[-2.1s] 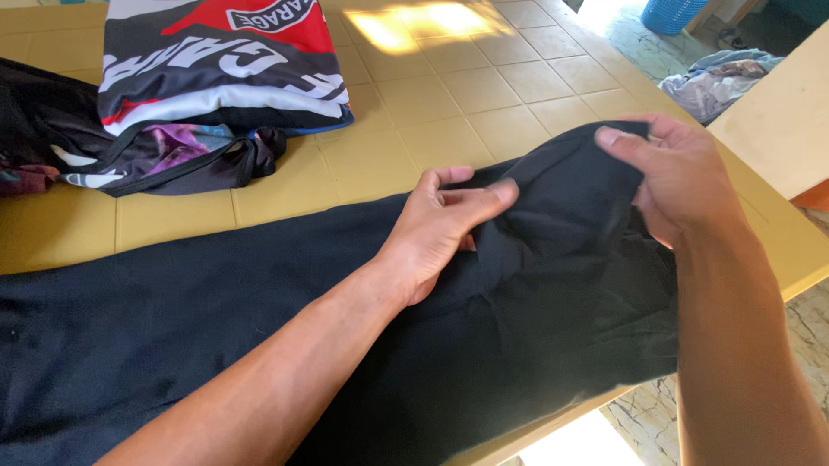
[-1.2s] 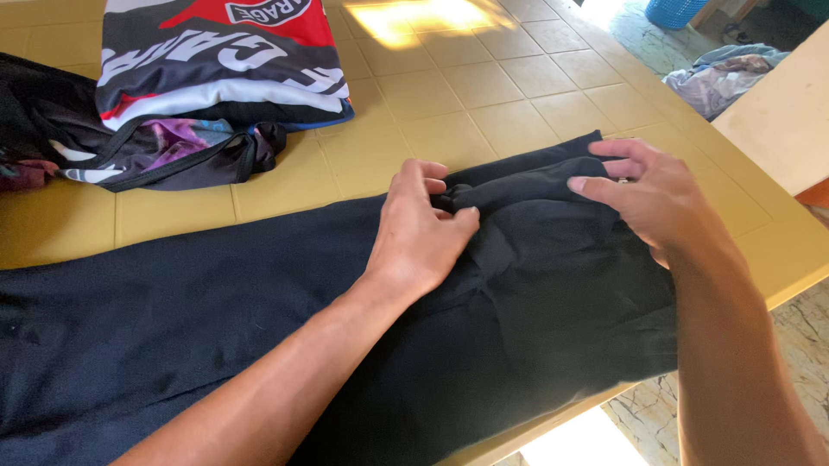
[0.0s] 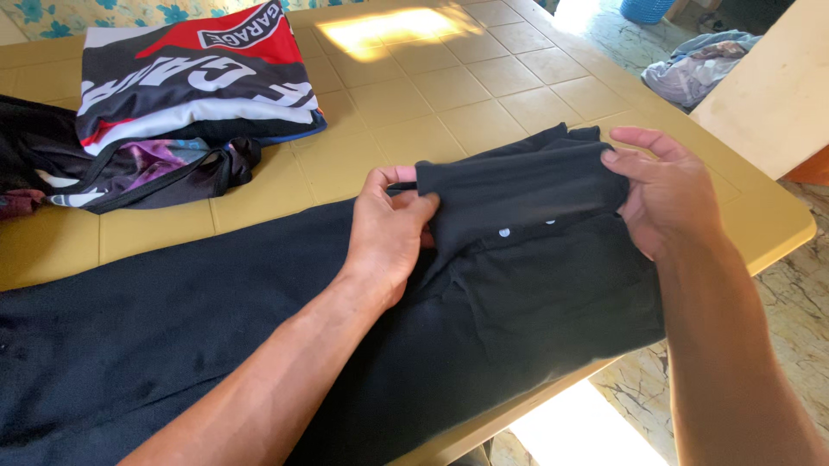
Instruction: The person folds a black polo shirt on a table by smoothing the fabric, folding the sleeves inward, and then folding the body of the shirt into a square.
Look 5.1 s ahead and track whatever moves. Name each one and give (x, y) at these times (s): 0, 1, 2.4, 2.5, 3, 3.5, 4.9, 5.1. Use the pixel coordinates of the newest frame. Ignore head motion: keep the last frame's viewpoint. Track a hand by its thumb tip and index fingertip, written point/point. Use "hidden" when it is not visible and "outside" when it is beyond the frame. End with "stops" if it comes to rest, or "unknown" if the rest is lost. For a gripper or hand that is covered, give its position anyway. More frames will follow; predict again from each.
black polo shirt: (386, 337) (368, 335) (329, 281) (327, 279) (343, 282) (346, 281) (351, 289) (350, 288)
left hand: (437, 193)/(420, 176) (437, 236)/(430, 190) (509, 247)/(481, 188) (515, 243)/(489, 184) (559, 235)/(546, 181) (550, 240)/(542, 190) (577, 162)/(560, 167) (542, 151)/(533, 161)
right hand: (612, 154)/(620, 133) (579, 176)/(593, 157) (624, 181)/(630, 160) (623, 189)/(635, 167) (638, 186)/(646, 175) (642, 185)/(654, 180) (642, 199)/(639, 190) (658, 189)/(646, 185)

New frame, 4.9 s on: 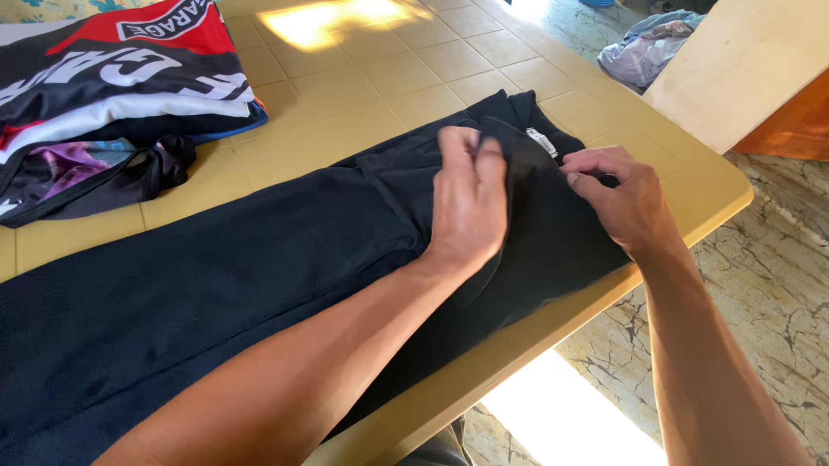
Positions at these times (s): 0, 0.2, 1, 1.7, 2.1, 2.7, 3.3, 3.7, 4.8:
black polo shirt: (285, 291) (285, 290) (277, 297) (271, 302) (298, 326) (287, 313) (262, 322) (235, 315) (208, 346)
left hand: (499, 144)/(486, 151) (465, 135)/(460, 146) (569, 236)/(557, 230) (521, 250)/(503, 195) (382, 250)/(358, 194) (320, 267)/(310, 200) (259, 286)/(246, 221) (39, 338)/(11, 262) outside
right hand: (570, 178)/(567, 170) (585, 167)/(574, 164) (568, 171)/(566, 161) (507, 161)/(503, 134) (457, 189)/(470, 153) (408, 171)/(435, 134) (320, 203)/(356, 151) (314, 208)/(352, 154) (174, 299)/(197, 230)

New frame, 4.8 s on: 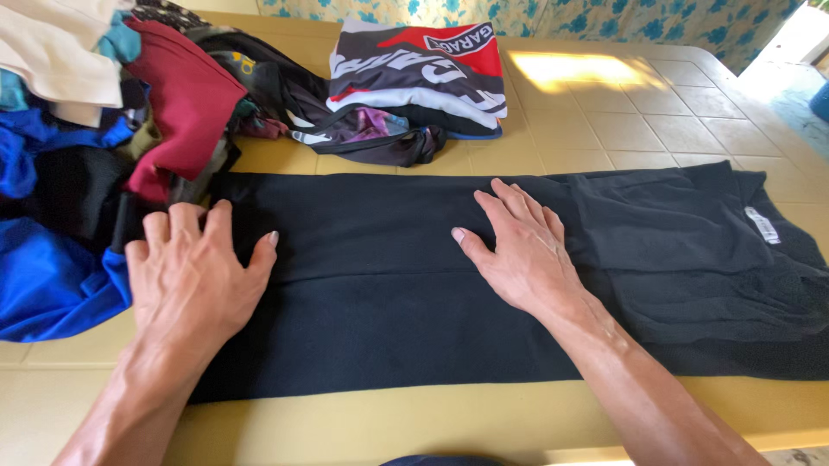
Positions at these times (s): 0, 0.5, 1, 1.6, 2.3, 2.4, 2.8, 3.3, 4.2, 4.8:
black polo shirt: (473, 278) (479, 280) (488, 282) (486, 290) (612, 303) (616, 300) (611, 301) stops
left hand: (271, 240)/(219, 205) (255, 241)/(194, 207) (251, 227)/(205, 234) (183, 155)/(184, 141) (541, 189)/(515, 164) (561, 203)/(531, 183) (521, 241)/(515, 212) (484, 287)/(469, 231) (463, 261)/(451, 221) (466, 268)/(449, 212)
right hand: (460, 235)/(484, 193) (462, 237)/(486, 195) (464, 238)/(486, 200) (430, 257)/(451, 213) (573, 201)/(536, 210) (595, 205)/(559, 216) (569, 258)/(567, 234) (582, 260)/(589, 232) (585, 265)/(593, 242) (530, 265)/(551, 223)

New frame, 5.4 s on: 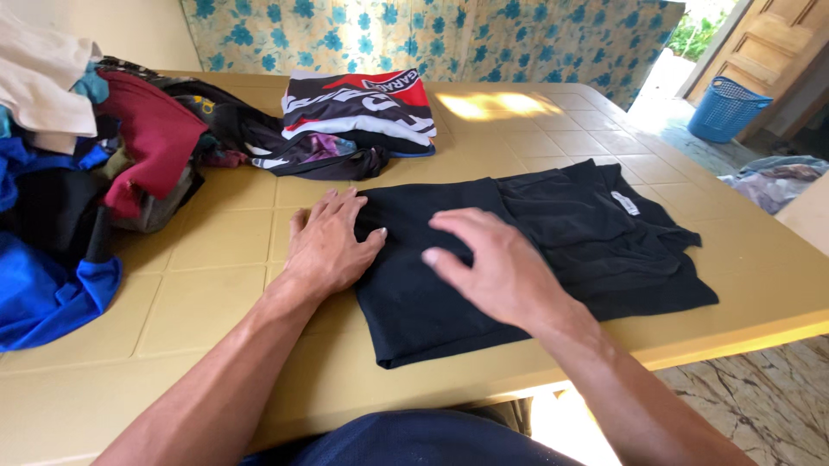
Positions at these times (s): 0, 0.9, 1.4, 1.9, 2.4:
black polo shirt: (531, 255) (542, 245) (519, 248) (510, 244) (522, 240)
left hand: (383, 233)/(361, 196) (352, 216)/(370, 204) (333, 196)/(337, 195) (380, 236)/(400, 186) (447, 179)/(456, 180)
right hand: (433, 260)/(440, 224) (440, 261)/(441, 254) (504, 201)/(463, 199) (556, 198)/(510, 194) (611, 207)/(561, 201)

